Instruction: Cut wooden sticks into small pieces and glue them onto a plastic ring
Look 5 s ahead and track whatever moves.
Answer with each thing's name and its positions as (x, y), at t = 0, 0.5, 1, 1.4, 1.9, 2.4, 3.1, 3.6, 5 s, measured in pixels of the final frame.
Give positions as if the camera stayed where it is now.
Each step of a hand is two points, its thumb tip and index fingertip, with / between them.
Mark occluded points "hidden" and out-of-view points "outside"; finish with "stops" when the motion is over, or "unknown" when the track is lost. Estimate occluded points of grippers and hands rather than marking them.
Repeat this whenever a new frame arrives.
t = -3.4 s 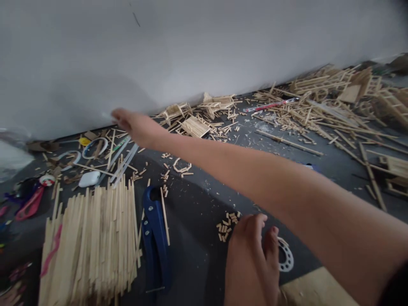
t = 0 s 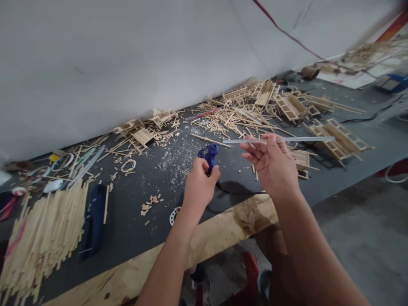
long translucent glue stick: (279, 140) (262, 155) (264, 156) (272, 165) (261, 174) (262, 170) (259, 176) (259, 174) (252, 174)
blue hot glue gun: (210, 155) (199, 167) (195, 167) (196, 166) (199, 165) (199, 165) (199, 166) (200, 165) (195, 176)
left hand: (217, 167)/(209, 169) (207, 184)/(195, 189) (206, 187)/(196, 192) (207, 187)/(194, 185) (207, 190)/(195, 181) (209, 192)/(196, 182) (209, 194)/(195, 180) (206, 194)/(197, 177) (197, 190)/(192, 181)
right hand: (270, 135)/(264, 138) (243, 153)/(244, 156) (244, 154)/(246, 158) (225, 167)/(233, 165) (219, 168)/(228, 168) (218, 168)/(228, 166) (219, 169)/(227, 168) (220, 166)/(229, 166) (218, 172)/(223, 170)

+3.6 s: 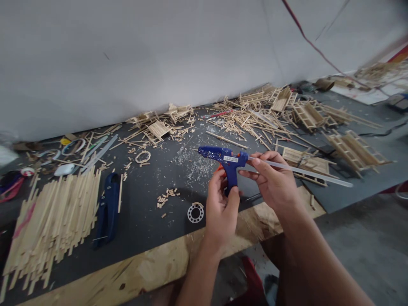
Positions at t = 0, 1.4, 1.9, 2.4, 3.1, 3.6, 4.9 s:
long translucent glue stick: (300, 171) (295, 170) (284, 168) (303, 183) (298, 187) (298, 201) (290, 188)
blue hot glue gun: (227, 160) (222, 169) (227, 170) (234, 168) (231, 174) (225, 181) (228, 186)
white plastic ring with holes: (196, 212) (196, 212) (196, 212) (196, 212) (192, 215) (200, 195) (183, 194)
left hand: (236, 187)/(225, 170) (230, 182)/(220, 174) (228, 185)/(225, 174) (170, 200)/(171, 194) (196, 212)/(196, 205) (202, 194)/(202, 189) (174, 190)/(180, 191)
right hand: (255, 161)/(263, 162) (255, 166)/(258, 164) (222, 187)/(219, 184) (226, 181)/(223, 177) (218, 188)/(219, 184) (208, 196)/(214, 190) (213, 201)/(223, 200)

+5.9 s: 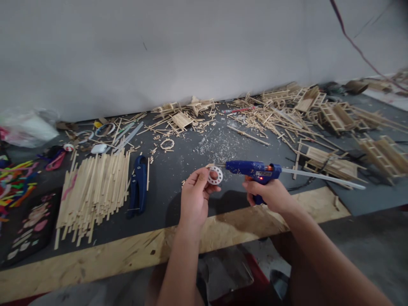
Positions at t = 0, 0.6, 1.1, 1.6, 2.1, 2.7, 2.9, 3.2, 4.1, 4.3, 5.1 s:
long translucent glue stick: (323, 177) (323, 176) (316, 151) (298, 164) stops
blue hot glue gun: (256, 171) (256, 170) (252, 155) stops
white plastic ring with holes: (215, 175) (215, 176) (200, 172) (178, 168) (188, 175) (204, 179) (219, 181) (233, 182) (236, 183) (236, 184) (235, 180)
small cut wooden piece: hidden hidden hidden hidden hidden (230, 181) (240, 176) (243, 174) (240, 174) stops
left hand: (208, 170)/(212, 173) (209, 170)/(214, 173) (195, 169)/(197, 168) (174, 166)/(174, 166) (183, 172)/(184, 172) (198, 176)/(201, 176) (213, 177)/(216, 177) (227, 177)/(229, 178) (229, 178)/(232, 180) (230, 179)/(232, 180) (229, 179)/(230, 176)
right hand: (241, 184)/(247, 185) (241, 183)/(247, 183) (254, 158)/(250, 162) (221, 197)/(216, 195) (190, 202)/(190, 201) (231, 180)/(230, 179) (243, 178)/(242, 176) (248, 176)/(246, 174) (246, 176)/(243, 171) (245, 175)/(244, 176) (243, 176)/(240, 175)

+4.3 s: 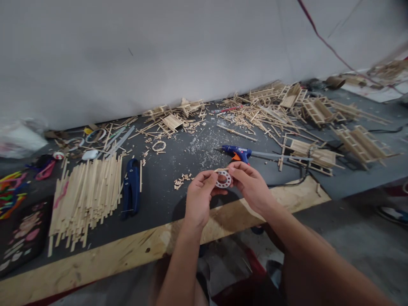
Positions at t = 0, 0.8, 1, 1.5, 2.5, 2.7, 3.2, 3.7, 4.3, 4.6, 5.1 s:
long translucent glue stick: (282, 157) (282, 157) (282, 157) (282, 157) (282, 157) (282, 157) (282, 157) (295, 162) (321, 170) (320, 170) (318, 169)
blue hot glue gun: (240, 153) (240, 153) (240, 153) (240, 153) (240, 153) (240, 153) (240, 153) (244, 157) (252, 164) (251, 167) (250, 168)
white plastic ring with holes: (222, 178) (221, 176) (221, 175) (221, 178) (225, 179) (222, 179) (217, 178) (216, 178) (211, 175) stops
left hand: (216, 175)/(219, 175) (216, 174)/(217, 171) (218, 174)/(215, 168) (217, 174)/(218, 171) (221, 176)/(222, 172) (217, 174)/(219, 170) (212, 174)/(213, 172) (211, 173)/(212, 171) (205, 171)/(206, 169) stops
right hand: (230, 170)/(229, 171) (228, 171)/(226, 170) (226, 172)/(224, 173) (224, 176)/(223, 175) (228, 173)/(226, 175) (240, 161)/(240, 161) (246, 162)/(254, 163) unknown

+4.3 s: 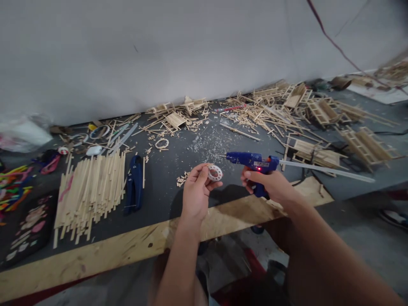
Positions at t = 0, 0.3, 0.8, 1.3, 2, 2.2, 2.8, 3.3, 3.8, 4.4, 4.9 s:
long translucent glue stick: (326, 170) (324, 170) (322, 169) (321, 168) (322, 155) (299, 149) (286, 156) stops
blue hot glue gun: (255, 162) (254, 166) (253, 167) (253, 166) (252, 155) (246, 153) stops
white plastic ring with holes: (214, 173) (214, 172) (214, 173) (214, 173) (212, 172) (204, 170) (186, 155) (173, 155) (173, 157) (174, 159) (186, 164)
left hand: (208, 168)/(209, 166) (208, 168)/(209, 167) (209, 167)/(210, 166) (209, 167)/(210, 166) (206, 167)/(207, 166) (198, 166)/(199, 164) (181, 152)/(180, 151) (166, 152)/(166, 153) (167, 155)/(167, 154) (168, 157)/(168, 157) (180, 160)/(181, 159)
right hand: (244, 173)/(245, 176) (242, 178)/(248, 184) (242, 180)/(250, 186) (242, 180)/(252, 187) (245, 155)/(244, 164) (258, 146)/(250, 158) (202, 195)/(195, 190) (186, 195)/(179, 185) (188, 189)/(183, 190) (182, 194)/(180, 194) (205, 175)/(203, 177)

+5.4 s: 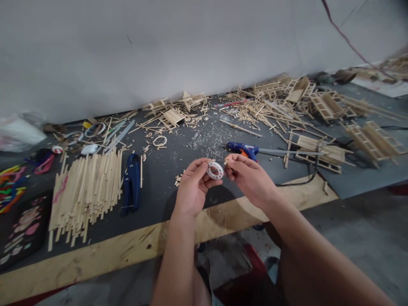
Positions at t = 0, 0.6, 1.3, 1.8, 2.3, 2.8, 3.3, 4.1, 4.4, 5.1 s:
white plastic ring with holes: (215, 171) (217, 173) (219, 175) (221, 177) (222, 176) (222, 175) (222, 175) (223, 173) stops
left hand: (207, 164)/(209, 162) (211, 166)/(213, 163) (212, 169)/(214, 166) (216, 169)/(217, 167) (217, 169)/(218, 167) (217, 168)/(218, 166) (219, 167)/(219, 165) (219, 167)/(220, 163) stops

